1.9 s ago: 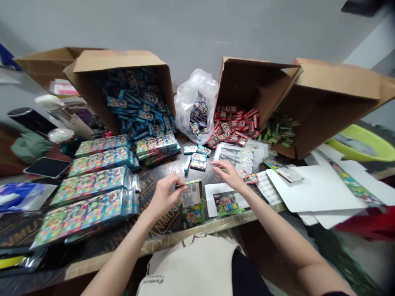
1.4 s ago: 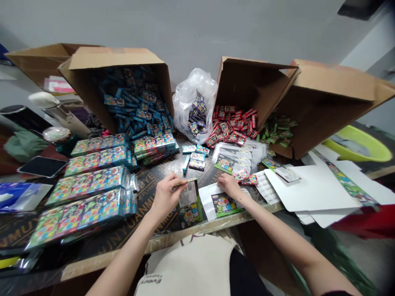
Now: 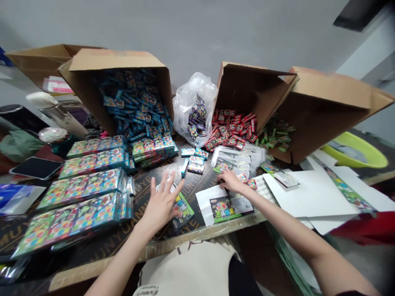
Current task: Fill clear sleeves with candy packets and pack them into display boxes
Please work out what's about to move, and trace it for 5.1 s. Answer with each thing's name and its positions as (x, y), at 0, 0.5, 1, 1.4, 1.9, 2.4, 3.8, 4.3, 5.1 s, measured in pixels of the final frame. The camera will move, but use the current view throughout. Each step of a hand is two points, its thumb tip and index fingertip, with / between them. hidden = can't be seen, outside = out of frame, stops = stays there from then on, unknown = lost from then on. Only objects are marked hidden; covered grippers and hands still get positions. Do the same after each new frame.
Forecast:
clear printed candy sleeve: (179, 209) (163, 209) (180, 202) (183, 207) (183, 212) (182, 212) (163, 165) (155, 142) (153, 141)
white sticker sheet: (216, 203) (216, 203) (216, 203) (213, 200) (211, 195) (209, 190) (207, 188) stops
left hand: (178, 210)/(184, 183) (179, 225)/(187, 204) (182, 185)/(182, 177) (177, 187)/(179, 184) (177, 191)/(184, 189) (176, 192)/(177, 191) (168, 168)/(165, 161) (173, 152)/(167, 138) (162, 160)/(156, 161)
right hand: (222, 184)/(221, 183) (223, 189)/(222, 188) (221, 188)/(222, 187) (221, 184)/(218, 184) (215, 180)/(214, 181) (207, 174)/(207, 174) (205, 166)/(203, 164) unknown

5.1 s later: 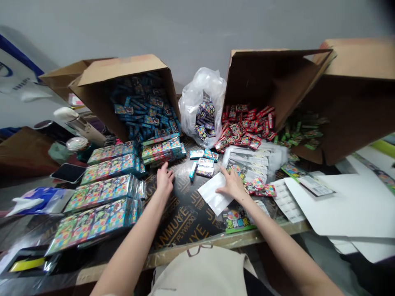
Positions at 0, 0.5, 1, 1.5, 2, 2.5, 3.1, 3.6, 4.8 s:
white sticker sheet: (217, 192) (205, 198) (195, 198) (195, 197) (202, 218) (209, 224) (201, 217) (228, 204) (228, 203)
clear printed candy sleeve: (244, 218) (244, 218) (244, 218) (244, 218) (244, 218) (244, 218) (261, 193) (235, 215) (240, 215)
left hand: (168, 164)/(164, 165) (188, 194)/(188, 186) (185, 200)/(175, 182) (189, 199)/(187, 194) (194, 204)/(190, 204) (200, 203)/(198, 203) (190, 195)/(188, 195) (220, 191)/(218, 190) (185, 176)/(182, 171)
right hand: (217, 191)/(221, 167) (212, 193)/(215, 170) (211, 202)/(210, 180) (209, 199)/(208, 192) (216, 198)/(218, 200) (214, 198)/(214, 197) (266, 183)/(267, 179) (230, 201)/(231, 201) (199, 252)/(188, 224)

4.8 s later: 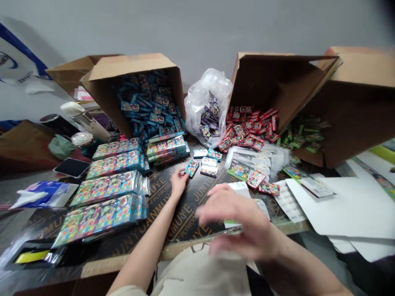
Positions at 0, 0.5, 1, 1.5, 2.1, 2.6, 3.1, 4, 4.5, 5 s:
clear printed candy sleeve: hidden hidden (242, 171) (242, 165) (189, 198) (180, 215) (181, 210) (188, 197) (198, 209) (197, 214)
left hand: (190, 173)/(186, 169) (189, 177)/(186, 171) (190, 176)/(187, 171) (189, 187)/(187, 182) (173, 181)/(198, 180) (182, 202)/(196, 194) (183, 197)/(191, 198) (185, 202)/(188, 197) (191, 201)/(192, 190) (186, 194)/(190, 195)

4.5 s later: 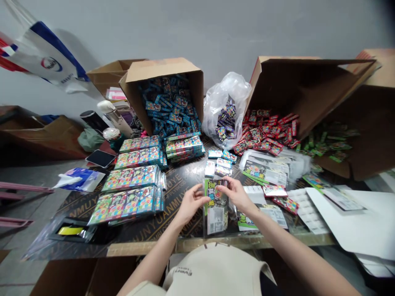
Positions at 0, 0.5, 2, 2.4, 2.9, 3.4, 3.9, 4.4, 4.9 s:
clear printed candy sleeve: (216, 206) (217, 209) (195, 193) (195, 202) (195, 195) (193, 194) (191, 194) (192, 194) (196, 190)
blue candy packet: (210, 169) (210, 169) (210, 169) (210, 168) (223, 193) hidden hidden hidden hidden
purple candy packet: (223, 171) (223, 171) (223, 171) (223, 171) (223, 171) (223, 170) (217, 197) (224, 184) (217, 186)
left hand: (210, 197)/(209, 187) (206, 190)/(209, 191) (174, 188)/(171, 185) (195, 220)/(207, 194) (206, 206)/(207, 184) (205, 204)/(203, 182) (216, 197)/(214, 194) (207, 206)/(206, 180) (204, 201)/(201, 173)
right hand: (217, 186)/(218, 184) (225, 186)/(221, 184) (212, 197)/(209, 191) (208, 177)/(206, 159) (225, 205)/(217, 183) (224, 180)/(226, 165) (227, 193)/(217, 177) (225, 192)/(223, 173) (220, 199)/(224, 172)

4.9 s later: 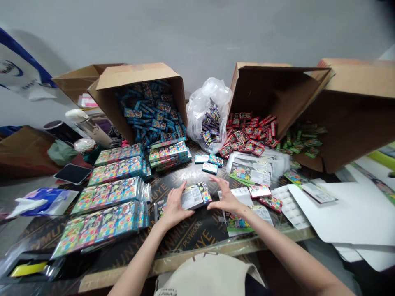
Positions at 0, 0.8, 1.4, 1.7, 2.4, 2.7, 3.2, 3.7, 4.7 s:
clear printed candy sleeve: (181, 201) (181, 203) (180, 202) (178, 203) (192, 197) (190, 196) (184, 196) (183, 201) (183, 202)
red candy packet: hidden (216, 163) (214, 179) (211, 182) (214, 186) hidden hidden hidden hidden
green candy packet: hidden hidden hidden hidden hidden hidden (316, 154) (220, 185) (208, 195)
left hand: (192, 211)/(187, 182) (194, 212)/(190, 187) (193, 208)/(188, 183) (192, 209)/(187, 183) (203, 203)/(197, 178) (200, 200)/(194, 177) (193, 200)/(189, 181) (228, 195)/(219, 174) (190, 213)/(184, 183)
right hand: (208, 208)/(210, 179) (214, 170)/(215, 151) (215, 187)/(215, 168) (211, 193)/(211, 169) (211, 199)/(218, 174) (255, 165)/(258, 155) (323, 151)/(326, 151) (229, 179)/(226, 175) (211, 205)/(205, 181)

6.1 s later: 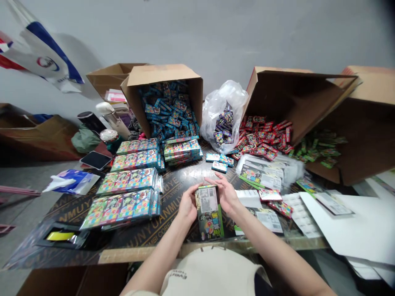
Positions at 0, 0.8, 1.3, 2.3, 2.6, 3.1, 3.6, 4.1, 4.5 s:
clear printed candy sleeve: (209, 212) (214, 213) (218, 213) (214, 212) (214, 214) (216, 214) (212, 210) (210, 210) (208, 184)
left hand: (200, 185)/(204, 185) (209, 190)/(206, 189) (211, 193)/(215, 192) (209, 193)/(209, 193) (207, 192)/(209, 194) (214, 194)/(214, 193) (205, 189)/(213, 184) (207, 190)/(208, 186) (194, 179)/(192, 169)
right hand: (216, 181)/(216, 175) (218, 186)/(218, 187) (237, 183)/(236, 180) (229, 178)/(230, 181) (210, 187)/(215, 188) (211, 188)/(216, 183) (231, 193)/(233, 191) (231, 193)/(231, 194) (234, 192)/(233, 195)

